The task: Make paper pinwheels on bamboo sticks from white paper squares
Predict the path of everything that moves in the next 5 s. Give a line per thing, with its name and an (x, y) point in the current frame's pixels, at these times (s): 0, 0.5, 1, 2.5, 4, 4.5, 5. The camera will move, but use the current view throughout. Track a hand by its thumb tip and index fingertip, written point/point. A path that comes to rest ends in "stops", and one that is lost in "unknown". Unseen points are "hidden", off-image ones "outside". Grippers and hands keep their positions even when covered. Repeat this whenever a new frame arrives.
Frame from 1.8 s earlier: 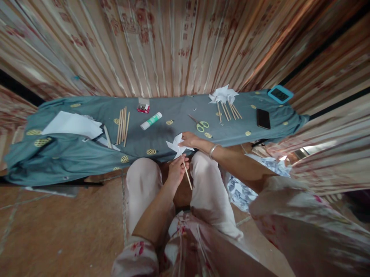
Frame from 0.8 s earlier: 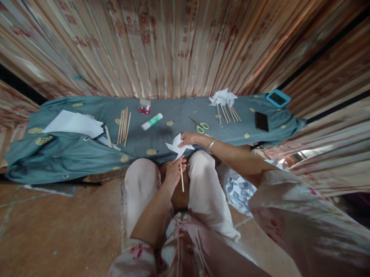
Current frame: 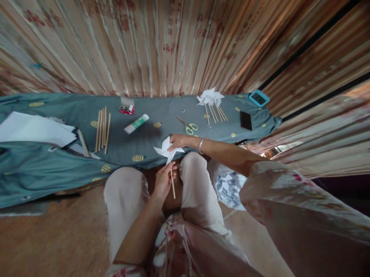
white paper pinwheel on bamboo stick: (169, 152) (169, 153) (168, 153) (165, 142) (155, 104) (159, 108) (171, 117)
left hand: (175, 163)/(175, 163) (170, 165)/(171, 165) (170, 166)/(170, 166) (172, 158)/(170, 157) (158, 124)/(156, 125) (162, 128)/(159, 129) (169, 135)/(166, 136)
right hand: (169, 152)/(171, 150) (168, 153)/(170, 151) (168, 155)/(170, 152) (170, 127)/(169, 136) (153, 135)/(157, 143) (176, 114)/(175, 120) (181, 111)/(181, 120)

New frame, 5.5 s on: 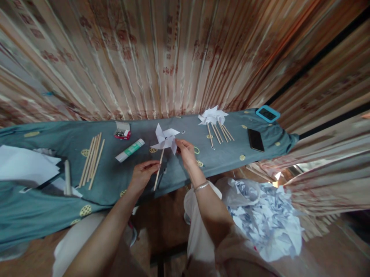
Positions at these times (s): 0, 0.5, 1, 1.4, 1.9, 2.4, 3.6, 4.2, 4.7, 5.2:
right hand: (175, 139)/(176, 146) (173, 140)/(175, 148) (170, 141)/(173, 148) (168, 142)/(170, 148) (164, 144)/(166, 151) (180, 138)/(181, 143) (176, 140)/(178, 147) (171, 142)/(173, 148) (168, 144)/(171, 149) (165, 144)/(168, 152)

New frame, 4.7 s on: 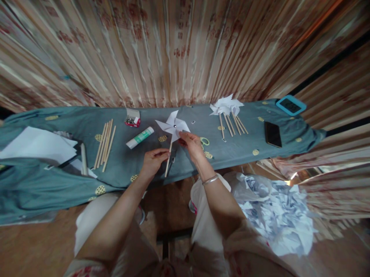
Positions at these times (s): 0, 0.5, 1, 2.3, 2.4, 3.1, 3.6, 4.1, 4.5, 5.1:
right hand: (178, 132)/(180, 138) (175, 133)/(177, 141) (184, 130)/(184, 139) (189, 129)/(190, 138) (188, 129)/(191, 139) (185, 130)/(187, 137) (182, 132)/(184, 136) (180, 133)/(182, 137) (180, 132)/(180, 139) (189, 128)/(188, 136)

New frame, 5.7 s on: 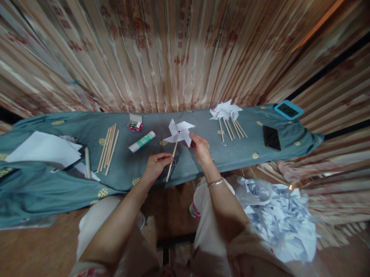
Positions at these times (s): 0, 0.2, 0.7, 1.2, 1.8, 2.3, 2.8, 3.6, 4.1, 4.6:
white paper pinwheel on bamboo stick: (179, 135) (178, 134) (176, 133) (176, 132) (174, 132) (173, 130) (181, 131) (214, 115) (216, 115) (212, 115)
left hand: (176, 158)/(173, 157) (176, 158)/(173, 156) (176, 156)/(172, 155) (175, 156)/(173, 155) (173, 156)/(172, 154) (172, 154)/(171, 152) (173, 154)/(174, 153) (169, 154)/(173, 153) stops
right hand: (190, 133)/(190, 140) (188, 134)/(190, 142) (184, 135)/(186, 143) (180, 137)/(182, 143) (173, 139)/(176, 146) (169, 143)/(172, 149) (172, 147)/(176, 154) (213, 126)/(215, 128) (213, 125)/(219, 123) (209, 126)/(211, 128)

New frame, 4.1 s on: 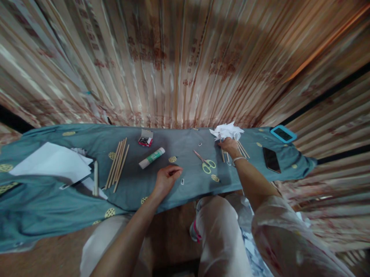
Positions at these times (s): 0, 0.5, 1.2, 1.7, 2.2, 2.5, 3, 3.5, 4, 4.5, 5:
left hand: (181, 172)/(183, 170) (180, 172)/(182, 171) (166, 181)/(171, 175) (165, 182)/(171, 175) (174, 200)/(170, 179) (172, 200)/(169, 179) (168, 200)/(169, 178) stops
right hand: (218, 144)/(224, 142) (216, 145)/(218, 147) (179, 173)/(179, 165) stops

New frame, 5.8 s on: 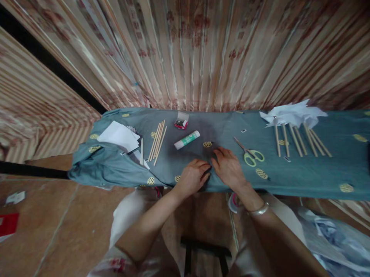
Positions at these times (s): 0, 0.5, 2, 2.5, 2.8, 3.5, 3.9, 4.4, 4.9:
white paper square: (119, 135) (119, 135) (119, 135) (119, 135) (119, 135) (119, 135) (119, 135) (118, 135) (144, 135)
left hand: (209, 173)/(213, 169) (199, 171)/(199, 172) (124, 156)/(125, 148) unknown
right hand: (212, 158)/(212, 152) (201, 154)/(201, 152) (186, 157)/(184, 158) (186, 157)/(184, 158) (186, 157)/(184, 158) (186, 156)/(183, 158) (186, 155)/(184, 158) (186, 155)/(184, 158) (191, 158)/(188, 151)

